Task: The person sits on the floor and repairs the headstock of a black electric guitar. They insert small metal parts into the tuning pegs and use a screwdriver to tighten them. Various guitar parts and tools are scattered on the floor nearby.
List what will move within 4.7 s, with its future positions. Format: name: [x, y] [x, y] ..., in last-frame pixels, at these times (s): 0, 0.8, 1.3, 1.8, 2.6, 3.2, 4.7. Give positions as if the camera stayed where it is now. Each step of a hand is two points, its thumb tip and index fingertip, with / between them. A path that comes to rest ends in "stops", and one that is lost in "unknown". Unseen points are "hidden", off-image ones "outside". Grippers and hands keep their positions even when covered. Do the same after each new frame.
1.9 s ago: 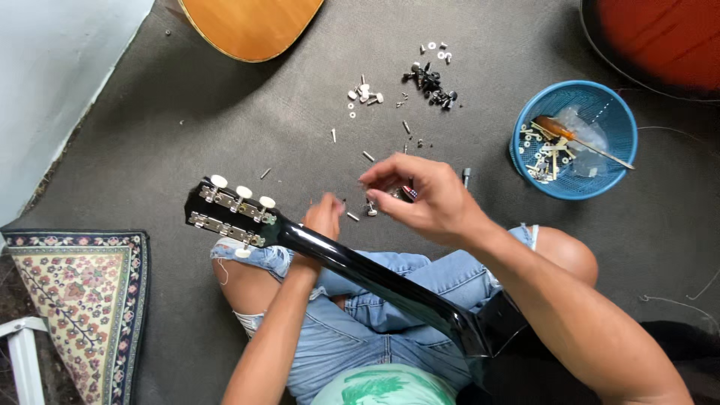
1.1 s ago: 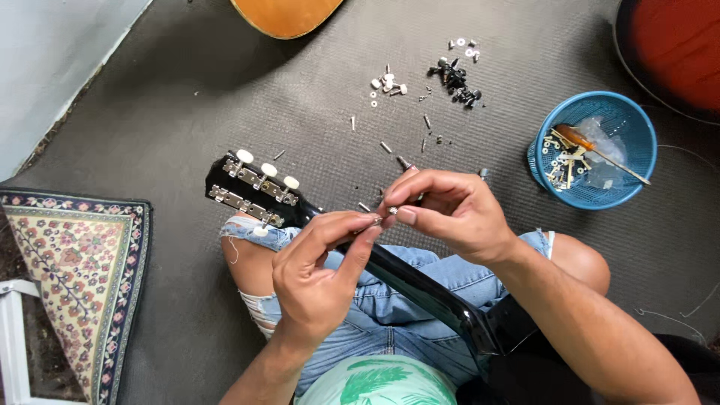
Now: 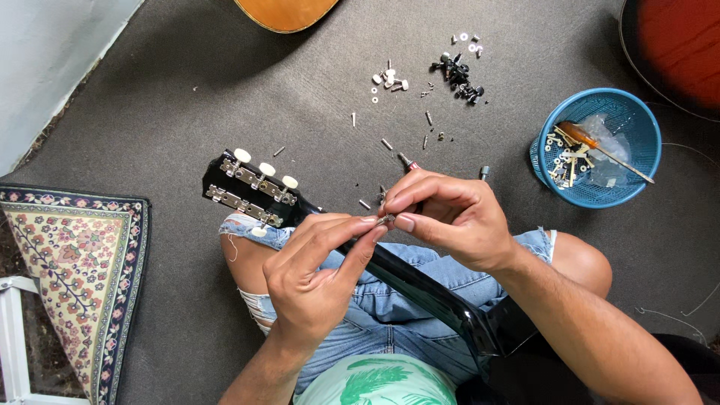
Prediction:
small metal tuner gear: [389, 220] [385, 220] [383, 219] [380, 218] [381, 212] [384, 212] [395, 192]
metal tuner post: [380, 223] [377, 221] [376, 221] [373, 218] [372, 214] [371, 216] [382, 195]
left hand: [380, 234]/[374, 225] [376, 232]/[370, 224] [375, 233]/[368, 222] [372, 230]/[367, 219] [375, 218]/[359, 192] [332, 195]/[343, 202] [266, 156]/[290, 142]
right hand: [398, 222]/[393, 211] [394, 222]/[389, 211] [393, 221]/[387, 212] [389, 225]/[384, 214] [382, 220]/[386, 206] [381, 221]/[390, 200] [393, 201]/[402, 188]

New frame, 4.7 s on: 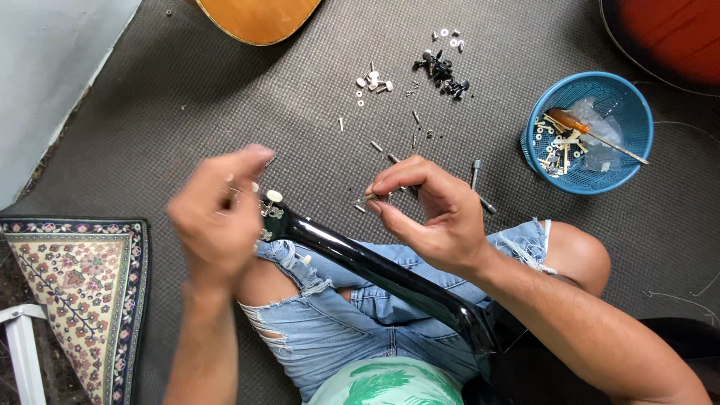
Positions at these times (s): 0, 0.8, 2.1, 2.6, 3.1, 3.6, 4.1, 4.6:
small metal tuner gear: [372, 197] [358, 219] [353, 222] [358, 220] [366, 214] [398, 203] [406, 194] [411, 184]
metal tuner post: [360, 200] [352, 217] [348, 215] [257, 263] [274, 253] hidden hidden hidden
left hand: [243, 171]/[265, 155] [351, 216]/[354, 211] [342, 217]/[345, 209] [257, 256]/[251, 252] [270, 254]/[265, 243] [265, 233]/[251, 218] [253, 225]/[258, 235] [247, 228]/[249, 237]
right hand: [372, 206]/[378, 192] [358, 233]/[360, 214] [355, 235]/[357, 218] [357, 229]/[360, 215] [365, 223]/[372, 207] [395, 213]/[402, 197] [403, 205]/[413, 189] [407, 192]/[419, 180]

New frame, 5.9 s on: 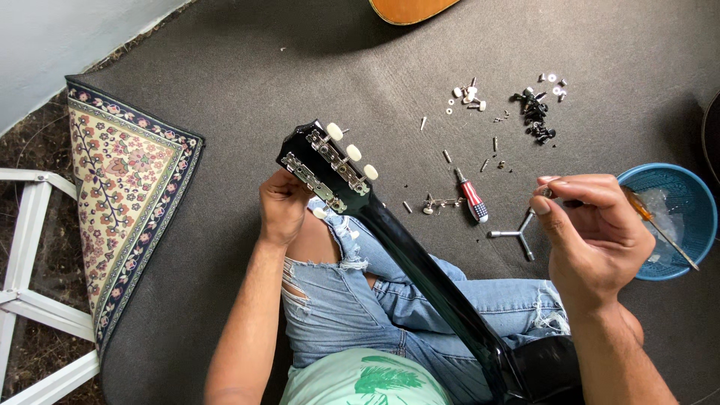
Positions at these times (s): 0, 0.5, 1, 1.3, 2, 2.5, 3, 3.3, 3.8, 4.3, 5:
black guitar: [432, 279] [431, 280] [428, 279] [432, 273] [453, 266] [452, 277] [452, 277] [452, 282] [456, 293] [455, 292] [452, 277]
small metal tuner gear: [546, 192] [551, 190] [557, 183] [562, 175] [397, 154] [351, 150] [346, 150] [346, 149] [345, 150] [337, 152] [335, 151]
left hand: [315, 186]/[311, 190] [321, 191]/[316, 187] [293, 194]/[299, 202] [308, 170]/[316, 176] [348, 126]/[352, 125] [345, 129]/[348, 126] stops
right hand: [537, 198]/[560, 192] [542, 196]/[563, 190] [548, 187]/[569, 184] [552, 180]/[576, 176] [397, 162]/[399, 150] [358, 150]/[354, 148] [353, 150]/[352, 148] [354, 153]/[354, 150] [350, 149]/[351, 152] [340, 149]/[343, 157] [345, 150]/[342, 157]

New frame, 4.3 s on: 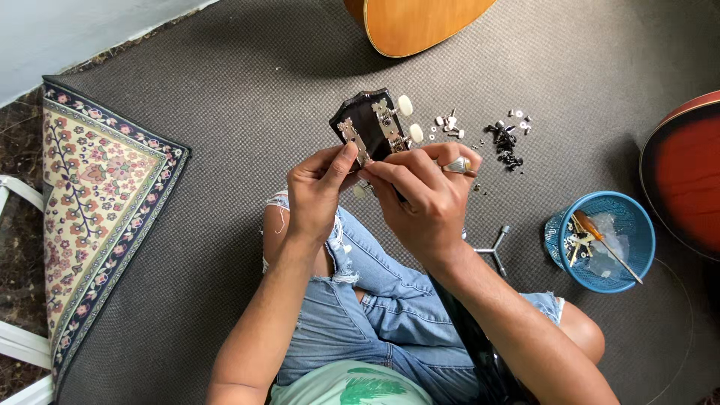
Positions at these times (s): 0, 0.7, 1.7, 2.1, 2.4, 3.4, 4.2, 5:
black guitar: [451, 301] [450, 287] [444, 288] [439, 285] [415, 292] [391, 312] [394, 313] [446, 275]
tuning key with white knob: [423, 223] [423, 223] [423, 223] [423, 223] [423, 223] [421, 216] hidden [437, 176]
left hand: [352, 150]/[355, 147] [356, 149]/[359, 147] [366, 177]/[357, 158] [339, 186]/[326, 178] [304, 222]/[295, 212] [275, 265]/[261, 236] [278, 268]/[261, 238] [367, 172]/[353, 164]
right hand: [366, 164]/[369, 172] [374, 165]/[370, 172] [366, 180]/[361, 174] [428, 153]/[423, 143] [404, 214]/[398, 198] [419, 227]/[426, 222] [352, 251]/[349, 241] [426, 190]/[423, 179]

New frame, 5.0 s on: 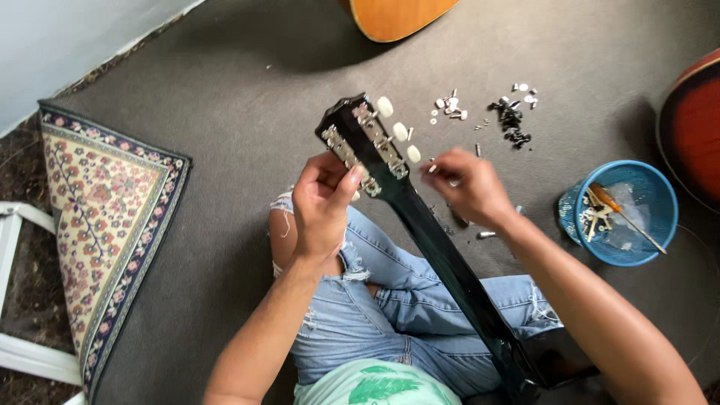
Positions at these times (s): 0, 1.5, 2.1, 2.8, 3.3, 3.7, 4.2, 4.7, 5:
black guitar: [452, 268] [458, 262] [456, 269] [474, 311] [474, 308] [466, 294] [467, 294] [467, 299] [468, 303]
tuning key with white knob: [432, 169] [390, 146] [377, 156] [352, 158] stops
left hand: [362, 169]/[347, 161] [377, 150]/[369, 143] [377, 160]/[372, 149] [353, 157]/[354, 153] [346, 158]/[352, 155] [353, 158]/[353, 157] [354, 155]/[353, 150] [356, 154]/[354, 154] [359, 158]/[353, 157]
right hand: [426, 179]/[423, 169] [402, 146]/[416, 132] [390, 158]/[401, 142] [372, 154]/[381, 141] [373, 151]/[382, 147] [379, 162]/[388, 160] [377, 164]/[385, 162] [373, 170]/[380, 170] [374, 174]/[378, 174]

